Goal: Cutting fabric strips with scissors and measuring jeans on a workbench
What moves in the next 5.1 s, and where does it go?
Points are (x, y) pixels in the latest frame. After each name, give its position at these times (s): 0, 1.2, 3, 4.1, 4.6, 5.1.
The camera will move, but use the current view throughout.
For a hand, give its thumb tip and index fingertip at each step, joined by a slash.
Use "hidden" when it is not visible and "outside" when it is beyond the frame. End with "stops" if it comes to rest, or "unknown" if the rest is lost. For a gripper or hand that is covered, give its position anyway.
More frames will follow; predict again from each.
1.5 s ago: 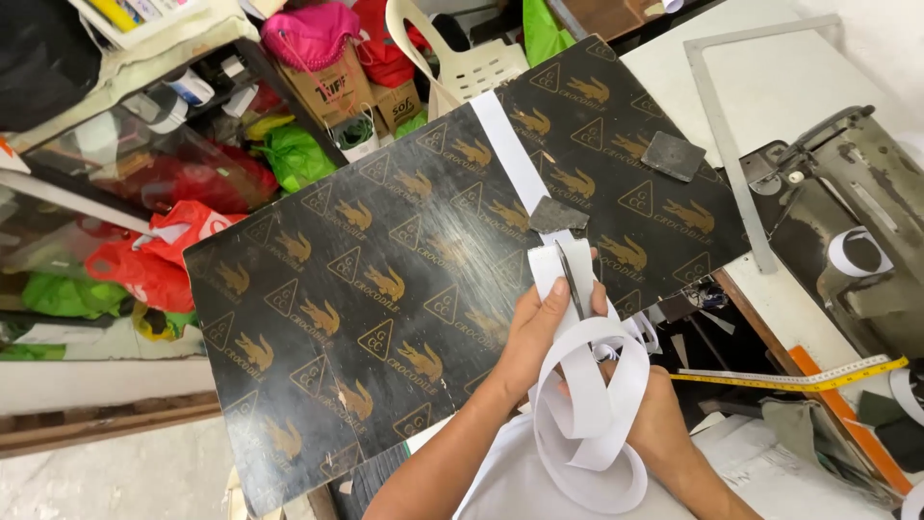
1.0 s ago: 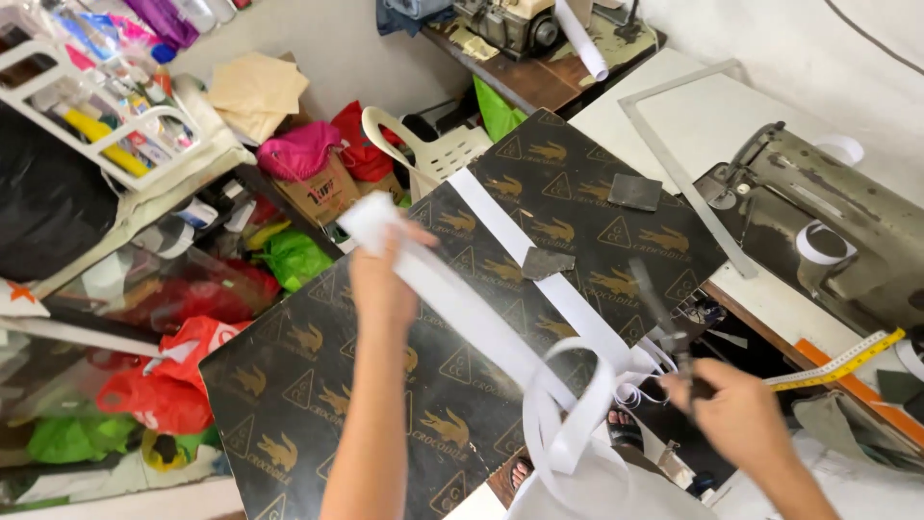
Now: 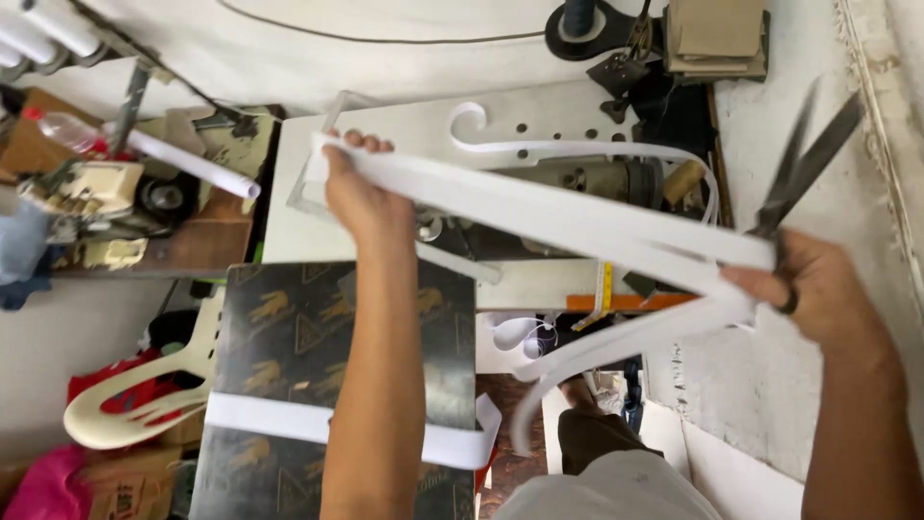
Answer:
metal tailor scissors: (777, 209) (526, 313) hidden (389, 468) (370, 471) outside
split white fabric strip: (577, 224) (448, 169) hidden hidden hidden hidden
long white fabric strip: (306, 422) (306, 422) (385, 459) (263, 476) (304, 494) outside
left hand: (328, 146)/(339, 138) (379, 394)/(382, 397) outside outside outside outside
right hand: (731, 278)/(728, 249) (534, 345)/(532, 336) (272, 512)/(280, 512) (421, 518)/(422, 505) (391, 506)/(398, 501) outside

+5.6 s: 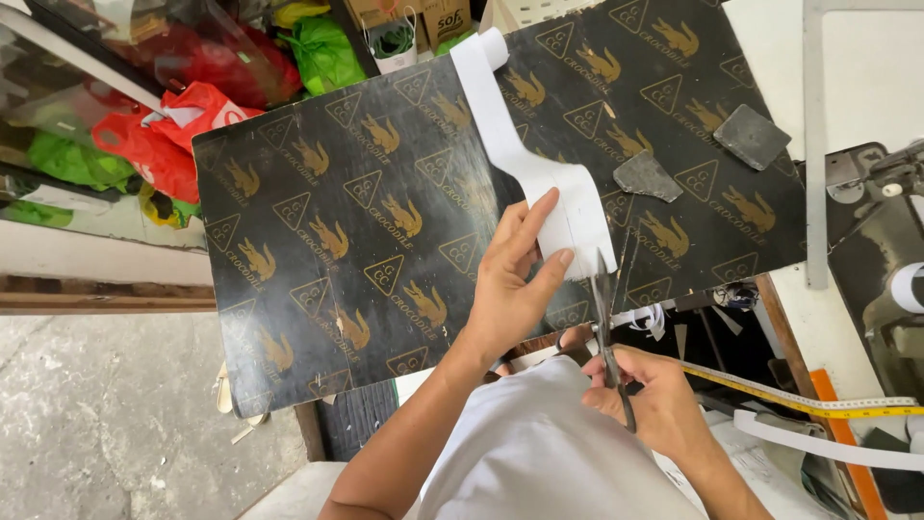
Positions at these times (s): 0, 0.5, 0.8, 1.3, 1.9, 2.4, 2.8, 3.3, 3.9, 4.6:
long white fabric strip: (541, 181) (540, 191) (540, 195) (551, 191) (561, 190) (556, 194) (555, 192) (559, 190) stops
left hand: (564, 253)/(553, 193) (558, 258)/(543, 197) (556, 261)/(540, 201) (562, 265)/(547, 201) (569, 271)/(555, 205) (570, 280)/(555, 217) (573, 279)/(556, 215) (565, 259)/(558, 213) (572, 277)/(558, 216) (573, 270)/(564, 220)
right hand: (582, 396)/(590, 382) (568, 393)/(593, 393) (570, 395)/(597, 392) (577, 389)/(612, 401) (579, 387)/(629, 415) (572, 393)/(608, 402) (576, 380)/(636, 400) (571, 384)/(625, 404) (573, 377)/(634, 396) (572, 376)/(639, 391)

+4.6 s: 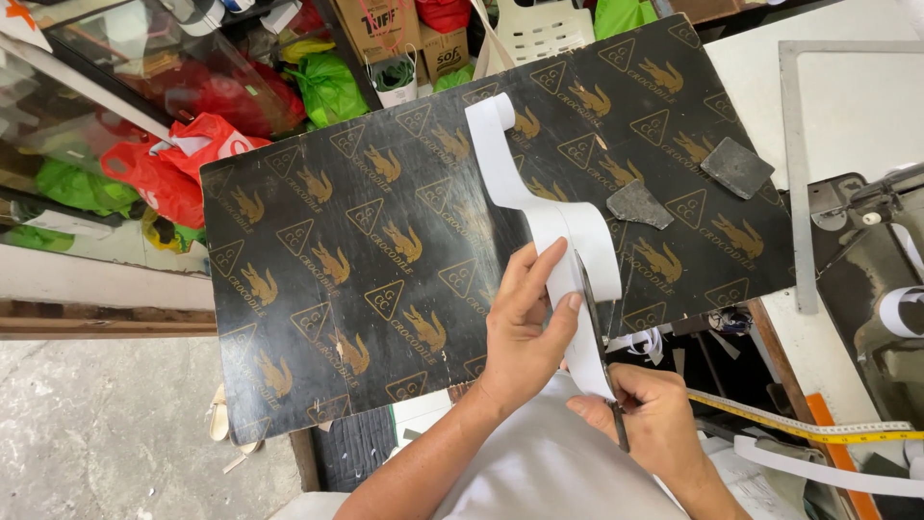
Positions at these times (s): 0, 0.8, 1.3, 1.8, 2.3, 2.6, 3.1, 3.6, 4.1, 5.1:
metal tailor scissors: (599, 344) (593, 341) (595, 334) (591, 341) (598, 324) (598, 323) (597, 317) (594, 314) (585, 299) (594, 312)
left hand: (570, 296)/(561, 249) (563, 275)/(556, 237) (568, 288)/(557, 237) (561, 273)/(557, 240) (576, 298)/(564, 241) (575, 298)/(565, 243) (577, 294)/(565, 238) (574, 294)/(564, 238) (567, 270)/(562, 230) (568, 278)/(563, 238)
right hand: (572, 400)/(638, 414) (569, 390)/(614, 420) (570, 384)/(571, 374) (575, 397)/(591, 409) (572, 395)/(572, 379) (577, 396)/(601, 424) (571, 400)/(572, 379) (570, 392)/(569, 374) (573, 397)/(579, 385) (589, 396)/(602, 405)

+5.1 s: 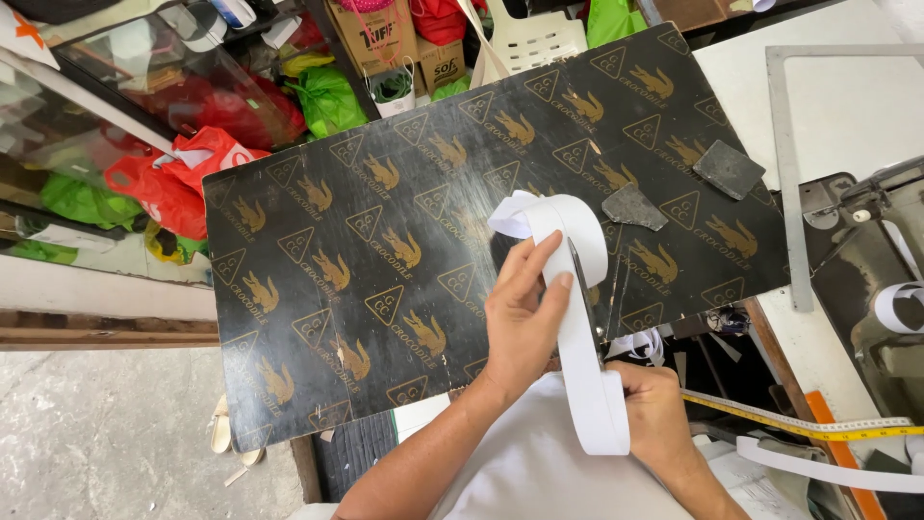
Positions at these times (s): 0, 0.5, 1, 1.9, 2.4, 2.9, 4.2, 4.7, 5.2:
left hand: (564, 276)/(558, 238) (571, 286)/(561, 234) (569, 285)/(561, 235) (570, 285)/(557, 230) (553, 256)/(553, 227) (566, 279)/(551, 219) (568, 283)/(554, 221) (555, 261)/(551, 227) (566, 281)/(551, 221)
right hand: (587, 394)/(600, 402) (570, 390)/(572, 372) (571, 384)/(571, 370) (565, 384)/(567, 368) (583, 387)/(604, 392) (567, 382)/(567, 367) (567, 378)/(567, 364) (583, 385)/(601, 390) (566, 383)/(566, 363)

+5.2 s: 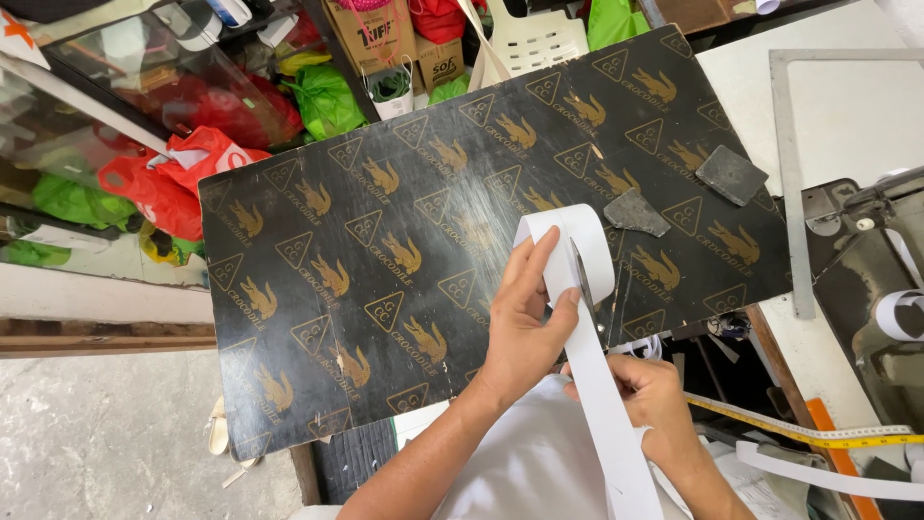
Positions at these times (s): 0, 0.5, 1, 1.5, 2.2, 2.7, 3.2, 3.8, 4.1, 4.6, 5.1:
metal tailor scissors: (595, 315) (597, 317) (596, 314) (602, 316) (597, 315) (600, 321) (594, 333) (600, 320) stops
left hand: (570, 293)/(555, 232) (573, 297)/(560, 236) (573, 293)/(561, 234) (581, 302)/(571, 242) (577, 295)/(562, 236) (577, 302)/(566, 243) (560, 271)/(558, 237) (574, 301)/(566, 241) stops

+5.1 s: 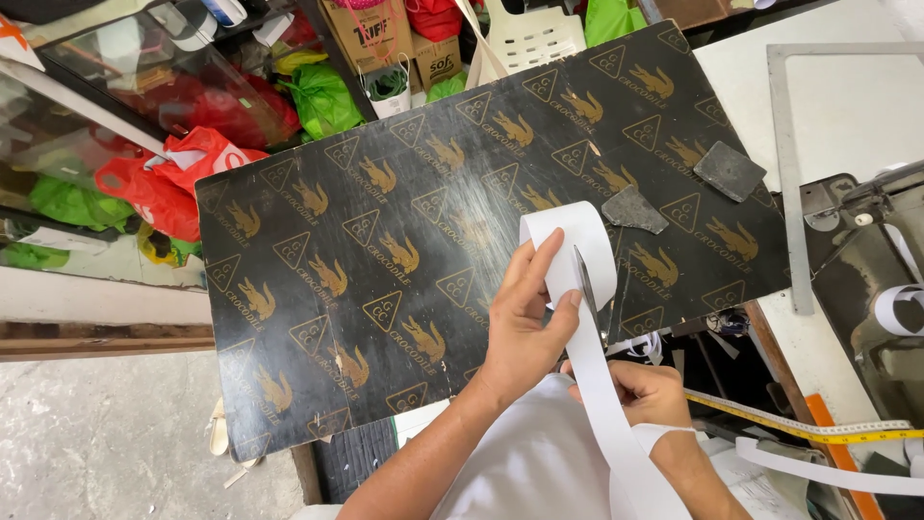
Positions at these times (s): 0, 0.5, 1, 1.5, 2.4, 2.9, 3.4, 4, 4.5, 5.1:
left hand: (572, 294)/(561, 235) (558, 267)/(550, 228) (569, 289)/(557, 231) (564, 277)/(557, 234) (574, 286)/(563, 233) stops
right hand: (573, 395)/(572, 375) (570, 389)/(619, 410) (569, 392)/(570, 375) (572, 391)/(573, 379) (574, 384)/(573, 377) (573, 393)/(576, 379) (578, 391)/(578, 382) (573, 391)/(573, 377) (579, 389)/(574, 380) (573, 391)/(601, 407)

